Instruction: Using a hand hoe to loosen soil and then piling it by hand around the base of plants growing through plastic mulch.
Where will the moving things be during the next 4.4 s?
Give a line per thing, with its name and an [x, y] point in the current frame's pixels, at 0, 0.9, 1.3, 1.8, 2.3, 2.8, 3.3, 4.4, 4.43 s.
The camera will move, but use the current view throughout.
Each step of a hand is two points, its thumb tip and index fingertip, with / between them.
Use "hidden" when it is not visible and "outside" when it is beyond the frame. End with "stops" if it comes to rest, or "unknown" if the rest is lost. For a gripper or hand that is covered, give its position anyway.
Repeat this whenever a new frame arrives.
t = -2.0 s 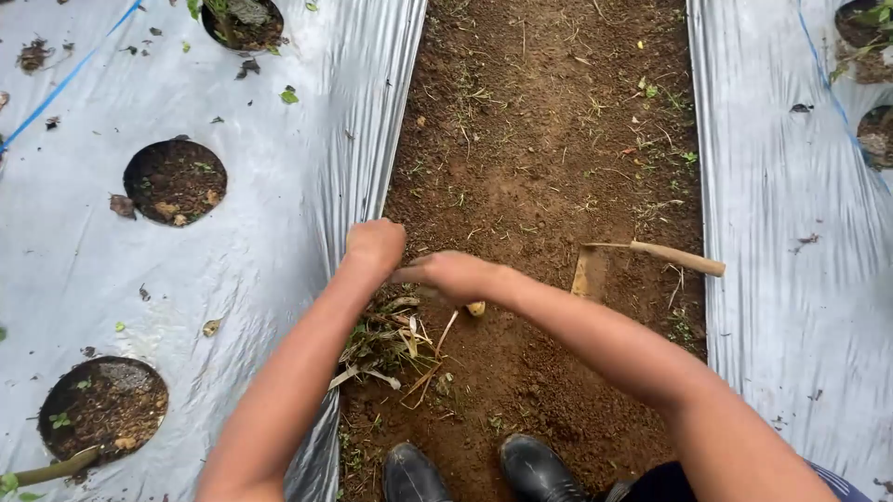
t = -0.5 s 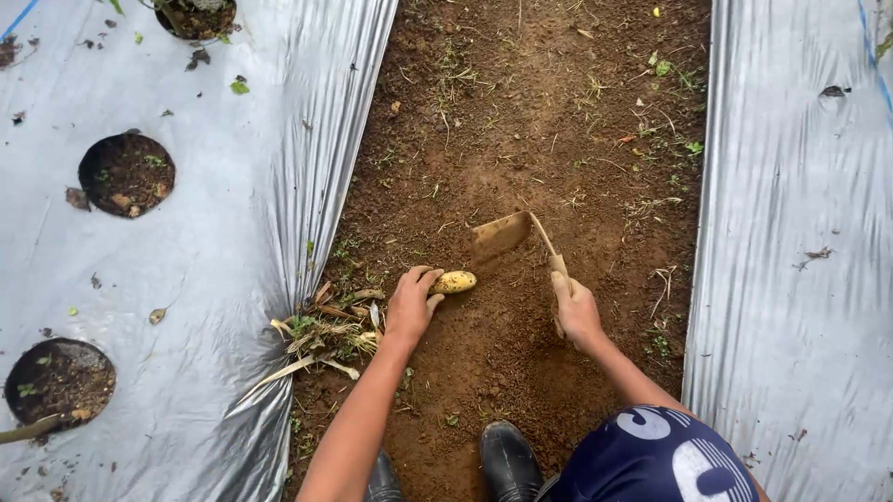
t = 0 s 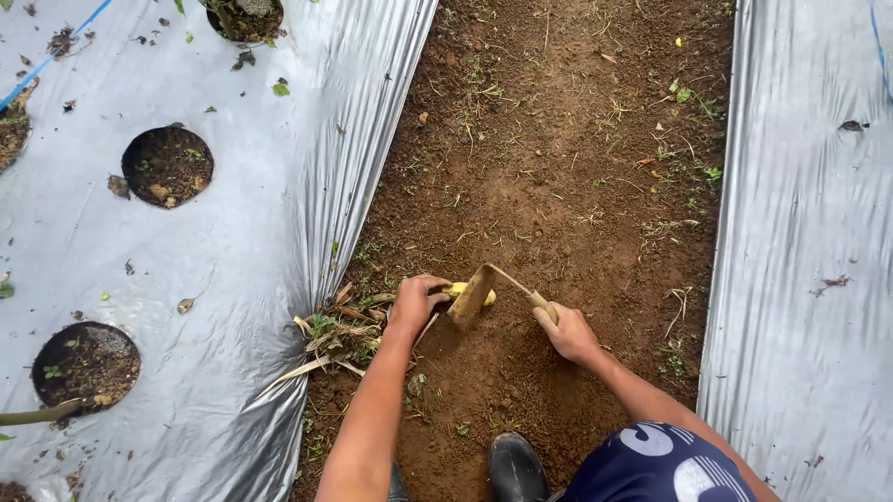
small hand hoe with wooden handle: [502, 279] [528, 244] [560, 253] [560, 253] [566, 255] [571, 247] [532, 123] [465, 111] [462, 110]
yellow cucumber: [467, 293] [476, 294] [467, 294] [422, 301] [378, 307] [394, 296] [378, 312] stops
left hand: [448, 301]/[450, 289] [453, 301]/[454, 288] [456, 309]/[462, 283] [377, 303]/[380, 313] [366, 321]/[378, 323] [393, 338]/[399, 322] [472, 312]/[479, 278] [431, 248]/[428, 220] [429, 245]/[427, 219]
right hand: [528, 311]/[546, 330] [552, 286]/[548, 313] [566, 292]/[564, 317] [560, 292]/[563, 322] [563, 296]/[565, 320] [566, 289]/[564, 310] [536, 153]/[523, 170] [485, 152]/[468, 164] [482, 150]/[464, 163]

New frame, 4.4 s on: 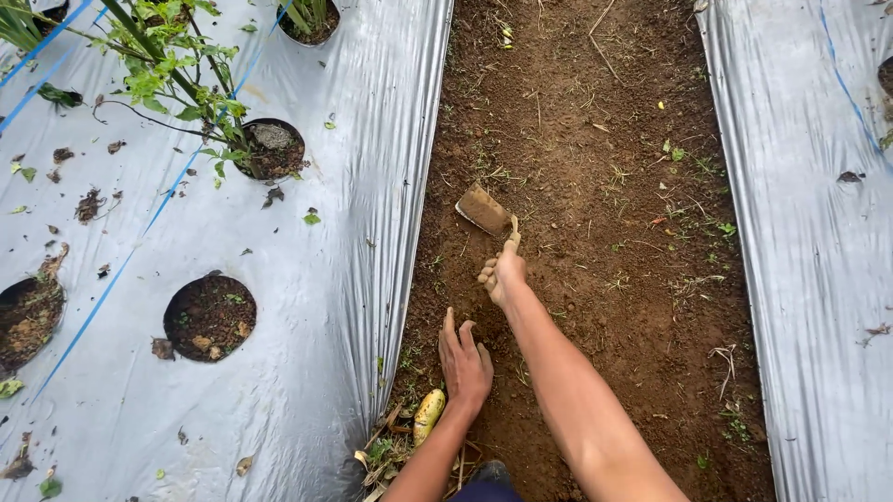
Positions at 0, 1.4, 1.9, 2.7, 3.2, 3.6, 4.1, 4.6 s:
small hand hoe with wooden handle: [505, 227] [516, 288] [491, 290] [503, 297] [503, 262] [508, 280] [499, 296] [536, 241]
left hand: [476, 346]/[471, 321] [456, 256]/[466, 244] [447, 221]/[446, 212] [445, 257]/[450, 244] [436, 231]/[451, 225] [437, 241]/[450, 236] [439, 255]/[458, 251] [442, 254]/[458, 246]
right hand: [514, 245]/[498, 260] [543, 333]/[539, 348] [519, 322]/[528, 336] [531, 330]/[541, 345] [503, 293]/[500, 310] [533, 319]/[542, 337] [532, 331]/[549, 339] [534, 259]/[526, 270]

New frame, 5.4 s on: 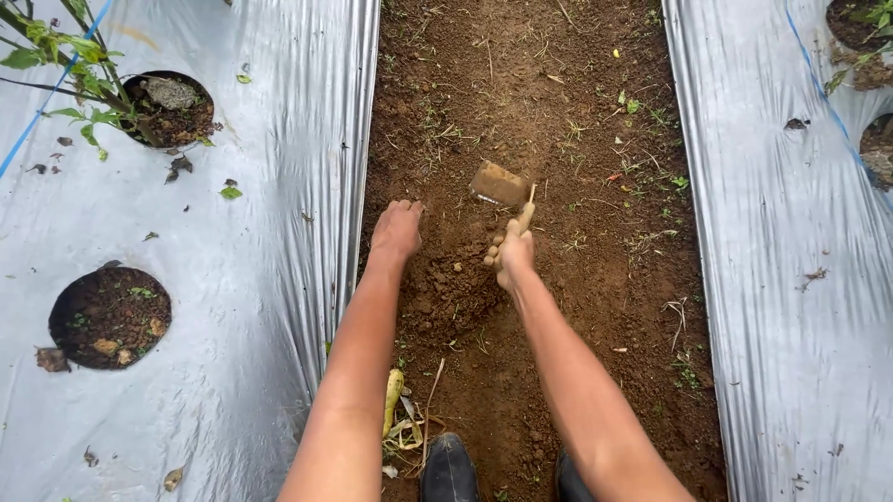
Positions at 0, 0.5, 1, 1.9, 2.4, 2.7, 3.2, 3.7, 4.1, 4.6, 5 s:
small hand hoe with wooden handle: [520, 199] [537, 206] [497, 261] [506, 275] [561, 222] [518, 279] [602, 219] [579, 236] [630, 230] [558, 279] [649, 184]
left hand: [412, 229]/[419, 208] [424, 244]/[422, 224] [428, 243]/[421, 227] [436, 245]/[430, 228] [428, 254]/[424, 237] [441, 252]/[443, 230] [425, 254]/[423, 241] [447, 251]/[443, 236] [451, 260]/[447, 239] [461, 352]/[488, 264] [458, 351]/[481, 271]
right hand: [516, 220]/[509, 225] [519, 253]/[515, 261] [486, 302]/[483, 309] [498, 333]/[498, 340] [545, 253]/[565, 236] [501, 334]/[496, 336] [581, 232]/[573, 239] [560, 277]/[547, 275] [606, 244]/[595, 254] [538, 321]/[517, 330] [664, 185]/[641, 213]

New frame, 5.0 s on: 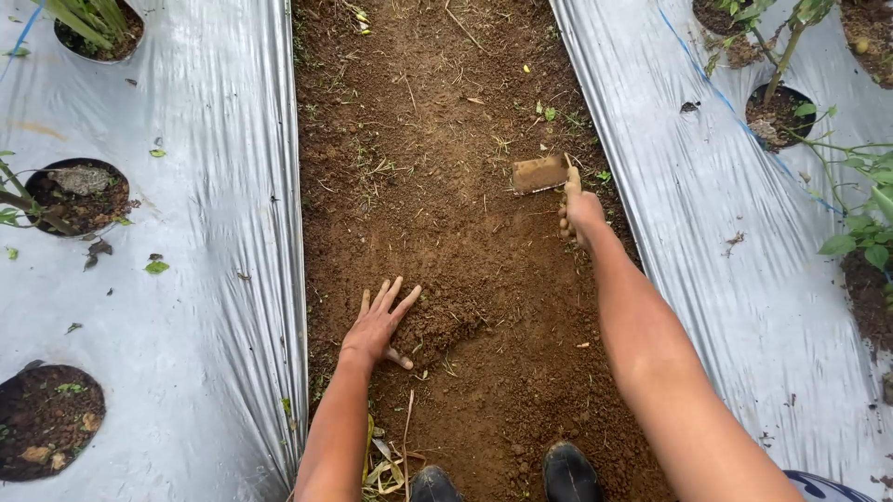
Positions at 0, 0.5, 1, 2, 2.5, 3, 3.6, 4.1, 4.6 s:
small hand hoe with wooden handle: [561, 177] [539, 269] [583, 212] [594, 217] [569, 190] [600, 221] [580, 169] [584, 278] [624, 238]
left hand: [410, 373]/[419, 289] [464, 329]/[445, 266] [513, 319]/[509, 273] [494, 331]/[473, 267] [522, 338]/[496, 272] [511, 339]/[495, 275] [504, 348]/[497, 281] stops
right hand: [573, 175]/[560, 206] [526, 306]/[508, 317] [585, 233]/[577, 250] [590, 247]/[582, 262] [566, 225]/[560, 239] [590, 254]/[585, 268] [589, 182]/[587, 205] [564, 320]/[561, 333] [614, 275]/[616, 293]

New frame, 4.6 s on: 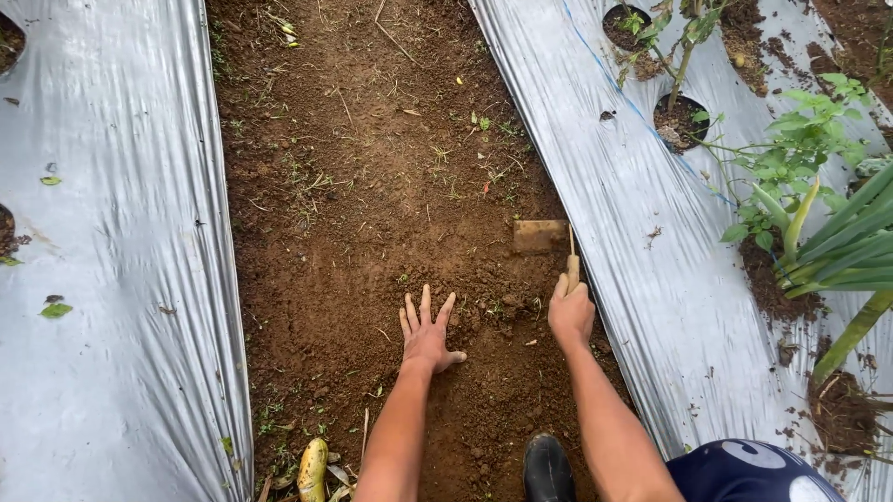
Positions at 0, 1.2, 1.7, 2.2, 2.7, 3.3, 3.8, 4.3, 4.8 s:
small hand hoe with wooden handle: [565, 244] [526, 284] [503, 293] [511, 182] [471, 272] [422, 260] [463, 220] [467, 274] [493, 215]
left hand: [466, 359]/[451, 295] [468, 360]/[445, 293] [470, 352]/[430, 292] [469, 358]/[433, 286] [465, 346]/[412, 288] [464, 346]/[419, 289] [461, 345]/[424, 288] [462, 350]/[420, 290] [415, 357]/[431, 296]
right hand: [559, 279]/[562, 297] [508, 321]/[496, 331] [493, 334]/[483, 346] [514, 186]/[501, 204] [491, 312]/[481, 335] [441, 278]/[449, 298] [476, 257]/[466, 279] [477, 318]/[479, 333] [493, 233]/[491, 252]

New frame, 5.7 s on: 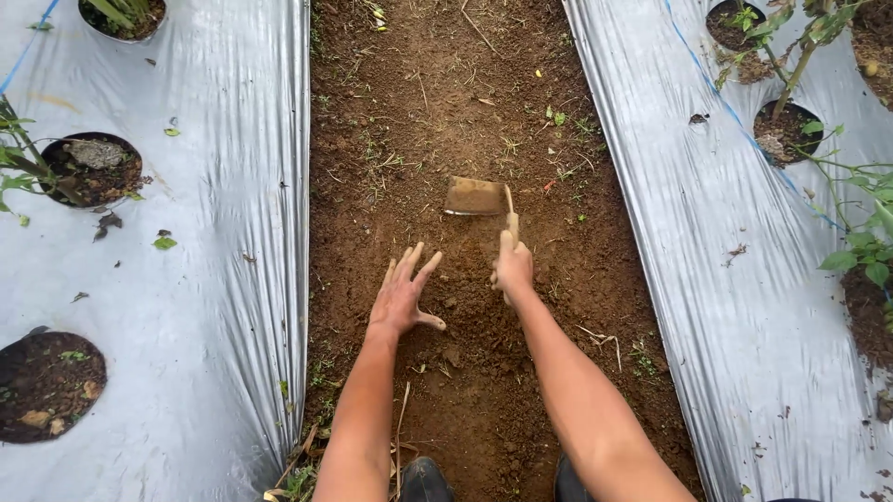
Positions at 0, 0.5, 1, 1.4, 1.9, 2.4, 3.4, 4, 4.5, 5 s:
small hand hoe with wooden handle: [501, 205] [503, 286] [400, 273] [497, 282] [419, 257] [440, 279] [452, 209] [514, 197] [541, 288] [569, 234]
left hand: [443, 328]/[440, 253] [383, 265]/[390, 240] [352, 244]/[355, 223] [359, 249]/[357, 230] [377, 240]/[381, 219] [371, 249]/[377, 239] [394, 270]/[383, 232] [443, 286]/[443, 259] [466, 284]/[450, 256] [495, 314]/[475, 275]
right hand: [504, 235]/[498, 253] [534, 309]/[550, 316] [416, 297]/[436, 325] [528, 291]/[552, 309] [432, 281]/[451, 303] [473, 292]/[494, 314] [453, 230]/[464, 247] [528, 217]/[516, 252] [541, 348]/[529, 360] [567, 261]/[557, 280]

